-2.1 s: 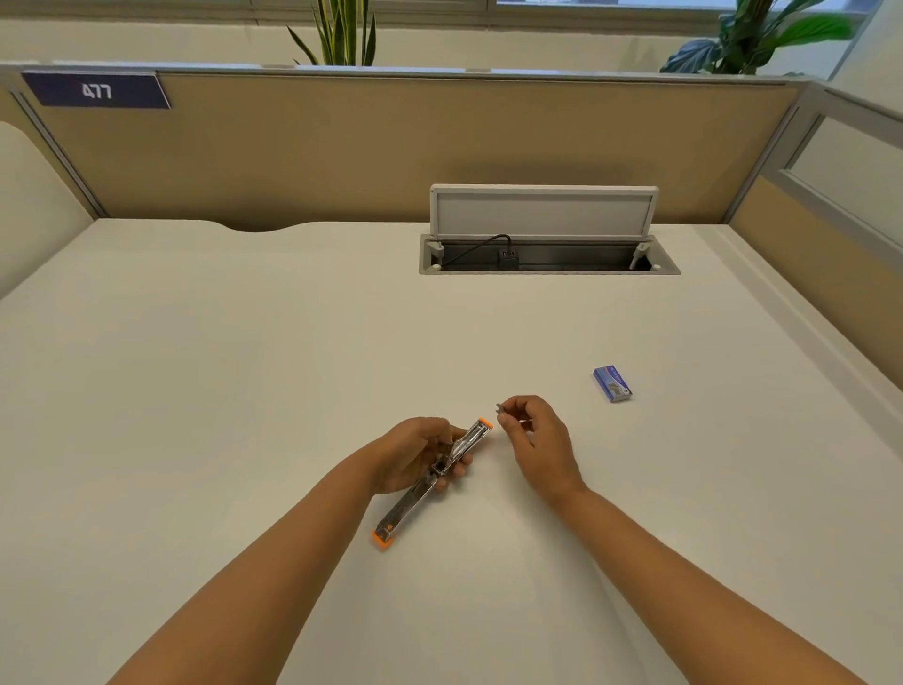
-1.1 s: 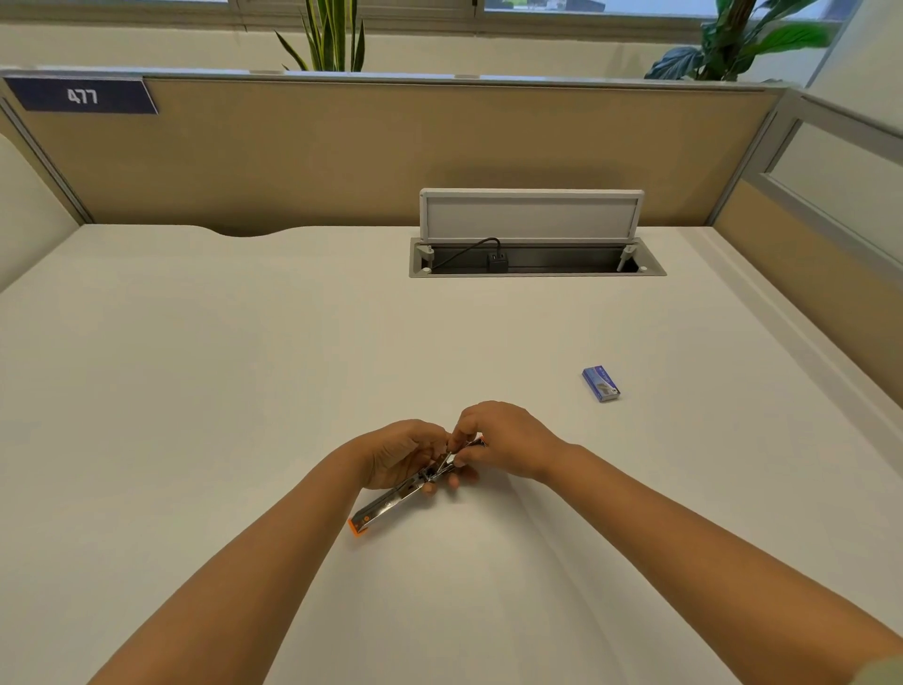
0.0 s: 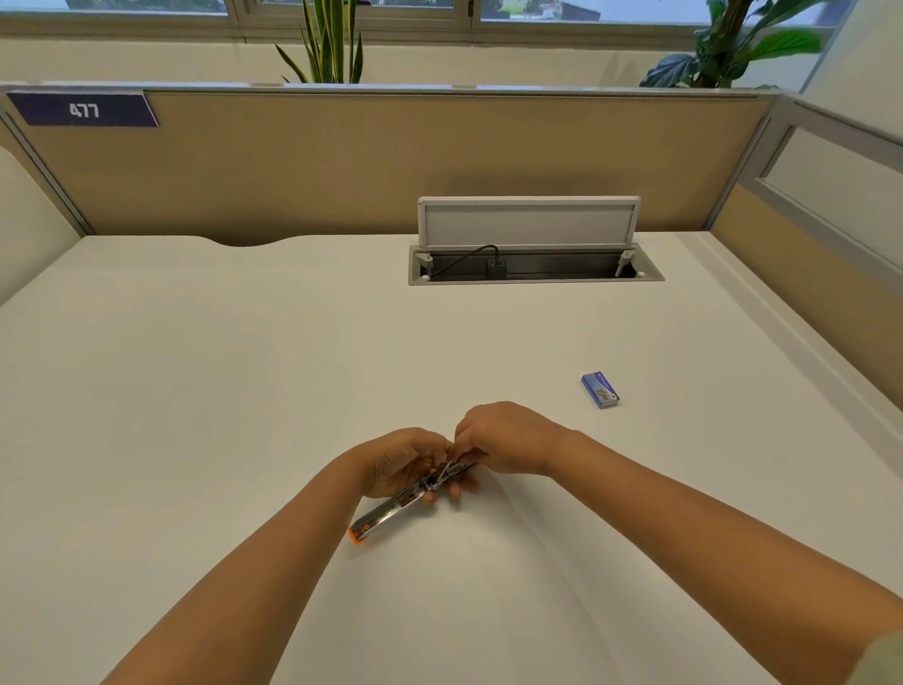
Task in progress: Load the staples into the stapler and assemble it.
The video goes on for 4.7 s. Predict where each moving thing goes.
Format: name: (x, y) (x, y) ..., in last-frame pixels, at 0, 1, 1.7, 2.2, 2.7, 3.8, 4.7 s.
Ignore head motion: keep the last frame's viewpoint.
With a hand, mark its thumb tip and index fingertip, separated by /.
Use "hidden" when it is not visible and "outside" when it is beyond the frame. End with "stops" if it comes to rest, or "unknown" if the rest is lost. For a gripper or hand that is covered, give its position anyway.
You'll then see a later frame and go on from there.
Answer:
metal stapler with orange tips: (426, 484) (419, 449) (437, 450) (444, 472) (438, 458) (443, 490) (466, 460)
left hand: (447, 461)/(478, 473) (480, 462)/(513, 404) (457, 434)/(490, 398) (461, 451)/(489, 401) (459, 439)/(470, 387) (467, 475)/(472, 414) (480, 460)/(468, 438)
right hand: (463, 452)/(450, 461) (496, 439)/(464, 430) (476, 399)/(448, 411) (462, 411)/(450, 424) (456, 424)/(466, 396) (474, 412)/(476, 423) (494, 394)/(492, 398)

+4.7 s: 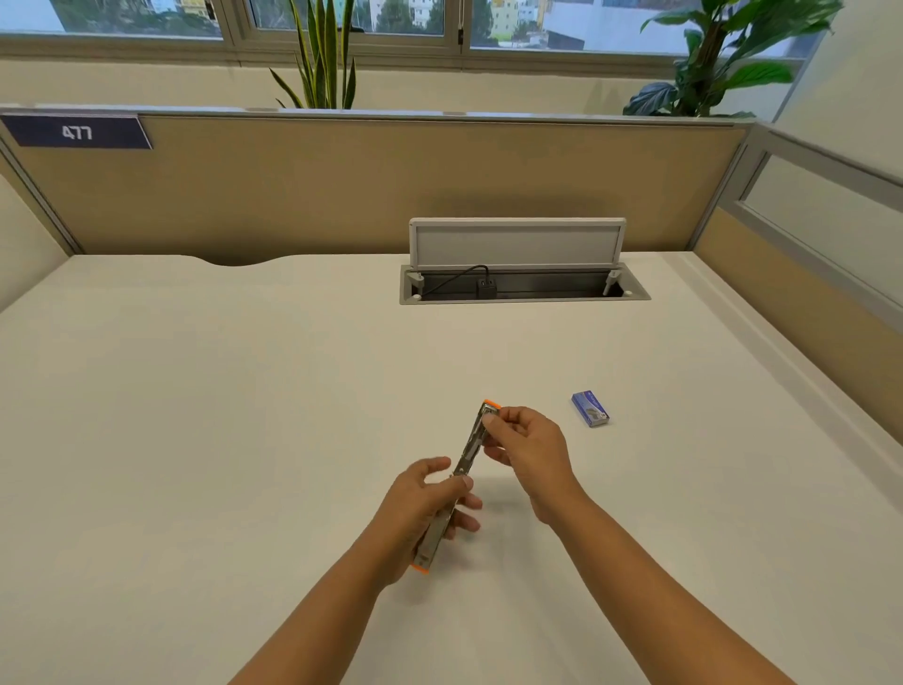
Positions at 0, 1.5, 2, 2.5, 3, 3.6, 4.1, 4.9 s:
metal stapler with orange tips: (457, 483) (454, 406) (495, 458) (477, 436) (502, 420) (502, 375) (493, 439) (467, 430)
left hand: (471, 482)/(460, 460) (452, 416)/(469, 412) (497, 472)/(519, 488) (487, 429)/(497, 448) (502, 435)/(527, 422) (479, 390)/(483, 347) (479, 428)/(498, 373) (459, 453)/(474, 448)
right hand: (485, 415)/(483, 420) (484, 408)/(470, 409) (473, 405)/(468, 413) (470, 387)/(453, 376) (491, 367)/(470, 366) (533, 364)/(501, 351) (506, 441)/(486, 440) (501, 400)/(501, 391)

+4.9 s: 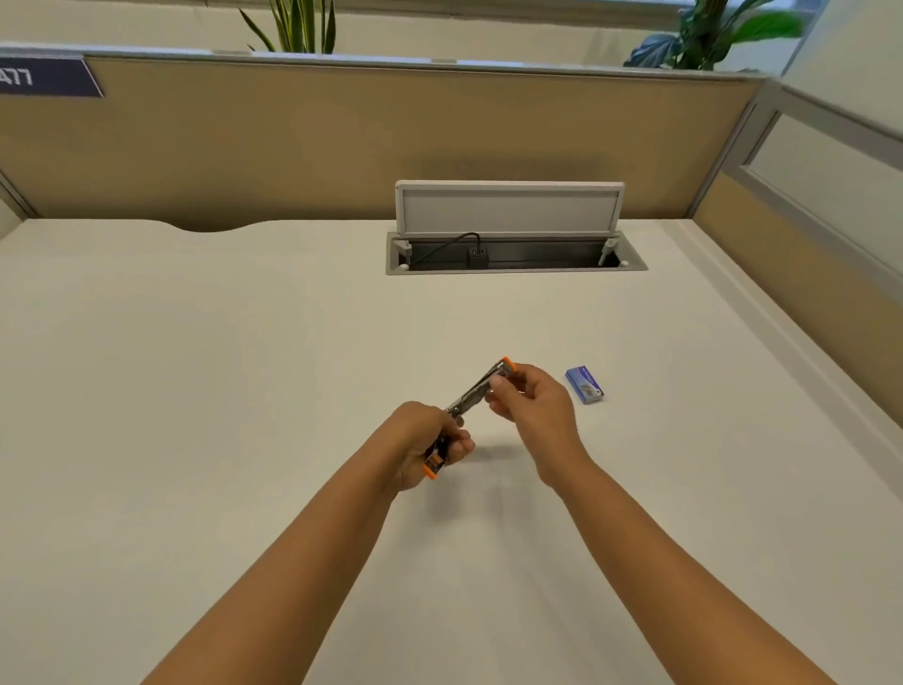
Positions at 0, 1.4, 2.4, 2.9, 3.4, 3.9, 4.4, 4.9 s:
metal stapler with orange tips: (457, 410) (461, 422) (471, 458) (456, 481) (456, 481) (439, 485) (441, 486) (446, 487)
left hand: (449, 433)/(464, 428) (462, 444)/(468, 443) (461, 469)/(464, 470) (451, 485)/(451, 491) (444, 482)/(444, 487) (424, 478)/(431, 483) stops
right hand: (493, 378)/(493, 370) (482, 408)/(482, 410) (486, 456)/(476, 444) (481, 471)/(468, 471) (479, 466)/(465, 460) (461, 486)/(431, 481) (453, 470)/(481, 480) (475, 484)/(464, 477)

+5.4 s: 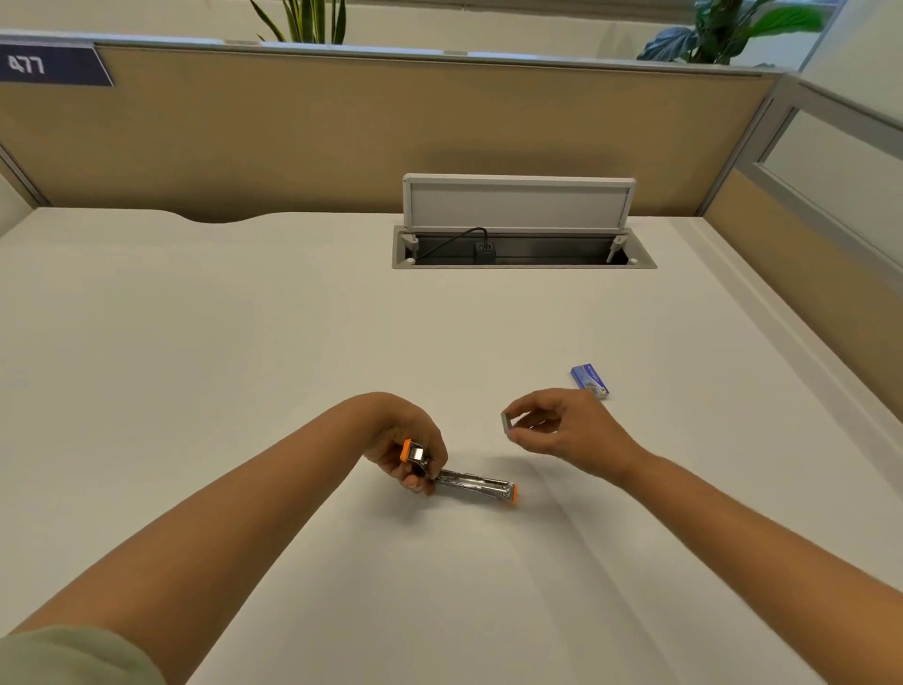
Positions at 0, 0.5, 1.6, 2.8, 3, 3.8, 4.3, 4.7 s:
metal stapler with orange tips: (447, 477) (468, 429) (477, 423) (401, 448) (394, 443) (398, 463) (405, 455) (430, 445)
small silver strip of staples: (505, 422) (482, 428) hidden hidden hidden hidden hidden hidden
left hand: (427, 474)/(428, 484) (460, 455)/(468, 454) (472, 457)/(498, 459) (402, 443)/(396, 455) (394, 439)/(386, 446) (439, 446)/(404, 479) (438, 438)/(423, 474) (446, 426)/(457, 459)
right hand: (510, 435)/(504, 425) (477, 438)/(484, 424) (471, 432)/(480, 417) (458, 460)/(448, 456) (448, 459)/(440, 455) (466, 427)/(457, 424) (476, 420)/(467, 416) (486, 405)/(475, 389)

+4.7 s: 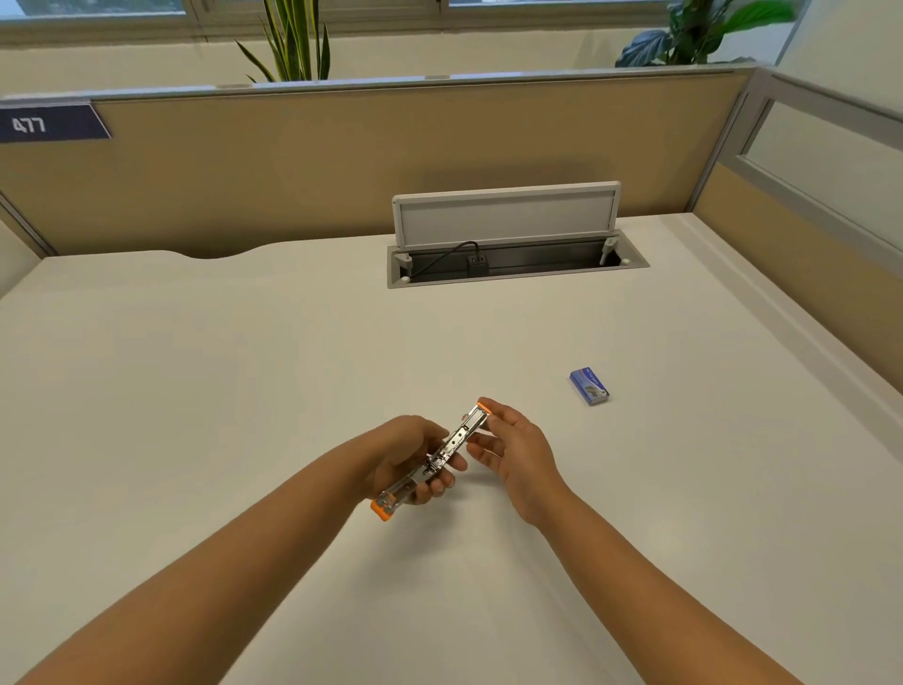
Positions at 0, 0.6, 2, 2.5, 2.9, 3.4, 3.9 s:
metal stapler with orange tips: (433, 460) (465, 434) (507, 430) (508, 412) (488, 411) (478, 388) (468, 374)
left hand: (447, 440)/(460, 473) (470, 435)/(489, 445) (498, 440)/(513, 450) (493, 423)/(497, 415) (467, 403)/(476, 408) (462, 399)/(467, 396) (382, 401)/(387, 376)
right hand: (486, 417)/(473, 401) (472, 486)/(458, 402) (504, 427)/(497, 393) (481, 418)/(501, 388) (484, 434)/(493, 411) (476, 412)/(496, 417) (463, 396)/(487, 395)

